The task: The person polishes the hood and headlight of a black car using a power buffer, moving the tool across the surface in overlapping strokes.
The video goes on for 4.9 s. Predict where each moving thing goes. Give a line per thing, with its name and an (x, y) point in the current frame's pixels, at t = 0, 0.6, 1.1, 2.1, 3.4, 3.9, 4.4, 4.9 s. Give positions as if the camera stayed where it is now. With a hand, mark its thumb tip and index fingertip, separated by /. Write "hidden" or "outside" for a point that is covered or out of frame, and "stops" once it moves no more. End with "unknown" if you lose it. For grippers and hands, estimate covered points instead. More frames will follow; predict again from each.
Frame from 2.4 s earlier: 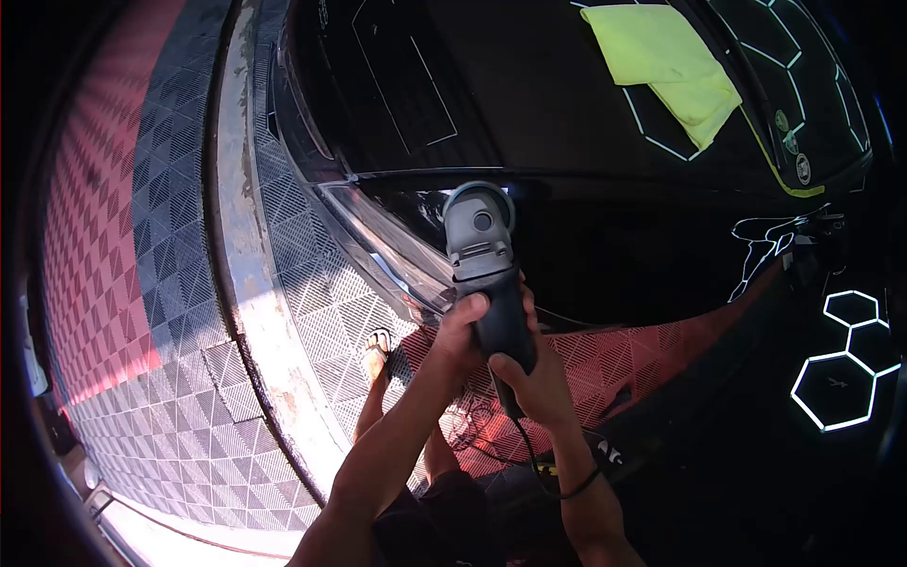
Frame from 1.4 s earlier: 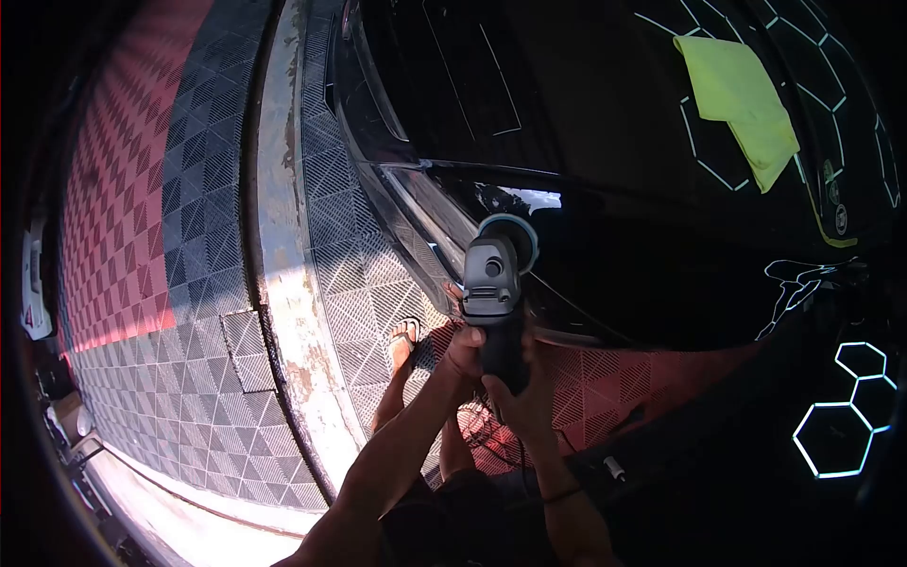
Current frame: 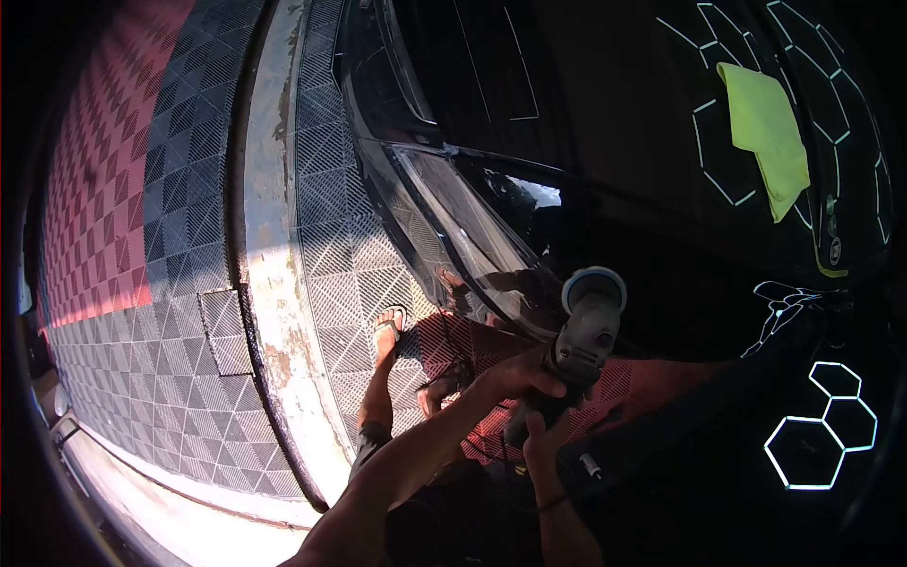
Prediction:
grey and black corded power buffer: (578, 350) (557, 336) (494, 281) (537, 324) (482, 277) (461, 260) (461, 245) (613, 323)
left hand: (560, 395)/(588, 358) (532, 374)/(566, 337) (468, 324)/(521, 292) (513, 362)/(548, 334) (455, 308)/(508, 289) (429, 285)/(494, 262) (430, 263)/(497, 252) (608, 351)/(613, 326)
right hand: (533, 414)/(540, 393) (504, 392)/(521, 373) (463, 360)/(503, 323) (509, 395)/(523, 369) (458, 353)/(489, 326) (442, 341)/(478, 315) (439, 327)/(478, 304) (573, 390)/(558, 364)

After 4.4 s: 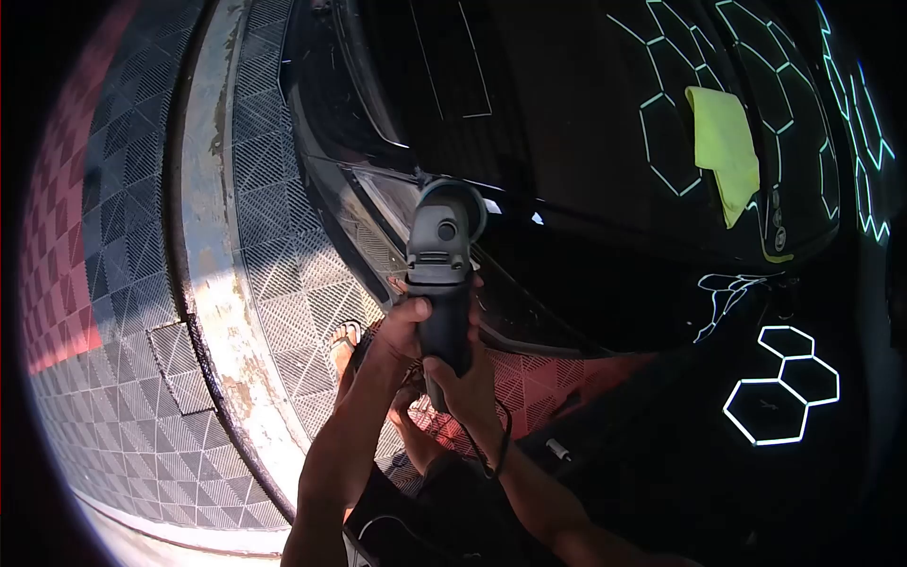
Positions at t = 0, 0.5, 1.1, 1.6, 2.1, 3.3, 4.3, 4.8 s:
grey and black corded power buffer: (441, 276) (589, 334) (600, 376) (609, 339) (622, 468) hidden (611, 382) (600, 377)
left hand: (421, 304)/(479, 281) (591, 363)/(588, 336) (612, 412)/(612, 378) (632, 374)/(625, 340) (631, 501)/(620, 438) unknown
right hand: (427, 359)/(456, 328) (561, 399)/(538, 374) (575, 433)/(550, 409) (592, 403)/(571, 371) (571, 502)/(569, 483) unknown

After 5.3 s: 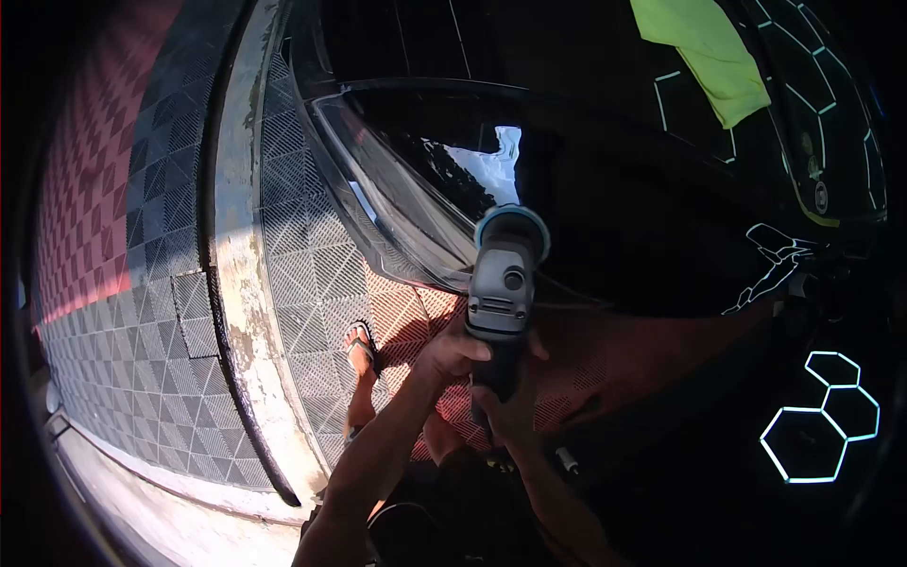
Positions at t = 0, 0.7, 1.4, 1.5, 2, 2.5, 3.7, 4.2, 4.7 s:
grey and black corded power buffer: (500, 305) (509, 318) (433, 242) (425, 235) (418, 226) (439, 247) (553, 311) (465, 244) (497, 287)
left hand: (484, 355)/(530, 319) (505, 361)/(520, 323) (397, 288)/(433, 261) (392, 288)/(435, 257) (383, 274)/(417, 247) (399, 286)/(424, 262) (548, 368)/(536, 332) (447, 300)/(461, 276) (472, 316)/(483, 306)
right hand: (472, 386)/(495, 353) (421, 337)/(432, 315) (343, 224)/(373, 212) (339, 225)/(375, 215) (330, 219)/(354, 198) (353, 247)/(359, 209) (491, 338)/(480, 297) (367, 263)/(413, 255) (415, 281)/(417, 257)

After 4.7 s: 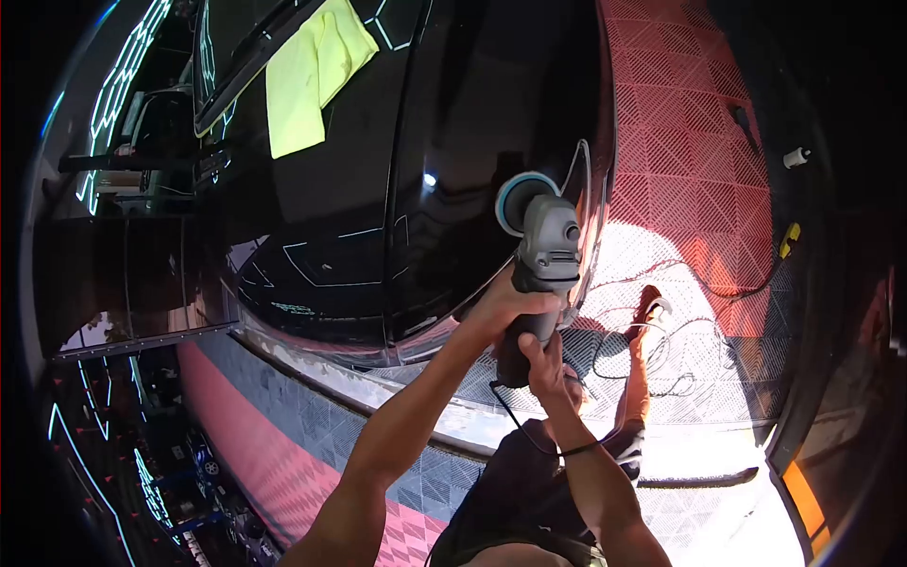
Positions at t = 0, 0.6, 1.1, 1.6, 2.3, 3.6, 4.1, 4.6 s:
grey and black corded power buffer: (541, 269) (499, 299) (466, 329) (487, 314) (507, 288) (554, 219) (580, 161) (509, 176)
left hand: (545, 309)/(556, 284) (503, 342)/(521, 314) (480, 369)/(485, 334) (504, 361)/(503, 323) (513, 329)/(528, 300) (566, 241)/(578, 212) (599, 165)/(609, 156) (518, 164)/(530, 142)
right hand: (518, 339)/(513, 324) (486, 373)/(499, 351) (457, 393)/(471, 352) (468, 384)/(468, 346) (492, 365)/(512, 332) (581, 305)/(581, 278) (619, 243)/(609, 239) (586, 214)/(593, 208)

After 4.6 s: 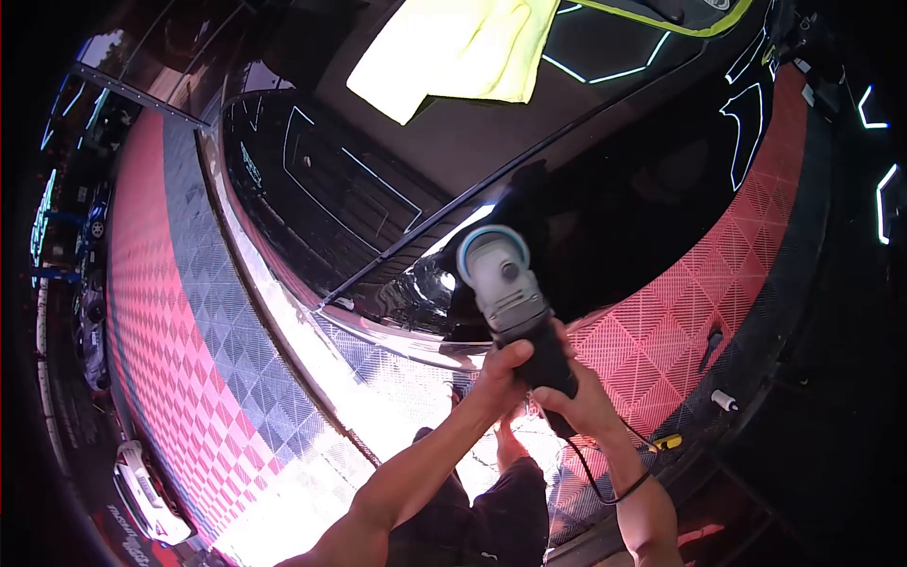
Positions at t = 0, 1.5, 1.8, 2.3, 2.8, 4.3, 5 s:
grey and black corded power buffer: (517, 315) (599, 281) (491, 345) (585, 308) (638, 256) (549, 281) (448, 317)
left hand: (531, 344)/(555, 310) (608, 320)/(619, 292) (504, 376)/(527, 327) (603, 344)/(622, 311) (654, 293)/(663, 254) (546, 322)/(576, 283) (429, 348)/(470, 308)
right hand: (538, 391)/(547, 372) (609, 372)/(602, 358) (538, 412)/(551, 371) (618, 385)/(617, 349) (662, 341)/(657, 310) (572, 371)/(583, 341) (483, 392)/(505, 336)

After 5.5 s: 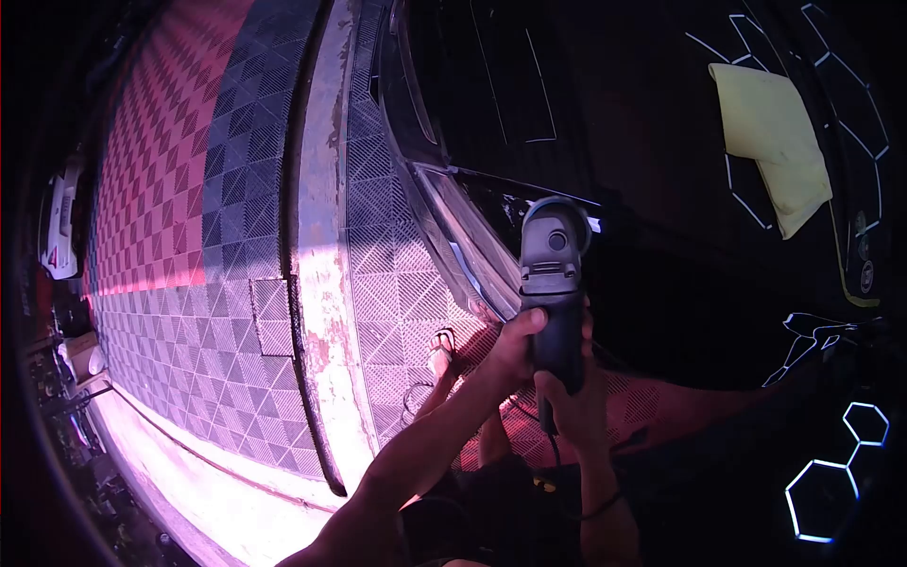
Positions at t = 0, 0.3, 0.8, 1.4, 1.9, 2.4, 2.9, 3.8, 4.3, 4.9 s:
grey and black corded power buffer: (551, 288) (512, 272) (454, 245) (504, 310) (547, 315) (507, 283) (500, 272) (491, 259) (472, 283) (473, 296)
left hand: (537, 316)/(586, 301) (486, 293)/(543, 281) (421, 265)/(483, 255) (471, 336)/(531, 313) (504, 339)/(558, 326) (465, 303)/(514, 292) (446, 291)/(500, 280) (443, 280)/(494, 272) (437, 306)/(485, 296) (444, 325)/(495, 312)
right hand: (544, 374)/(562, 351) (499, 355)/(527, 332) (446, 323)/(492, 293) (491, 381)/(529, 354) (519, 391)/(558, 355) (474, 347)/(536, 323) (472, 343)/(536, 320) (482, 336)/(510, 321) (444, 353)/(476, 337) (453, 368)/(490, 343)

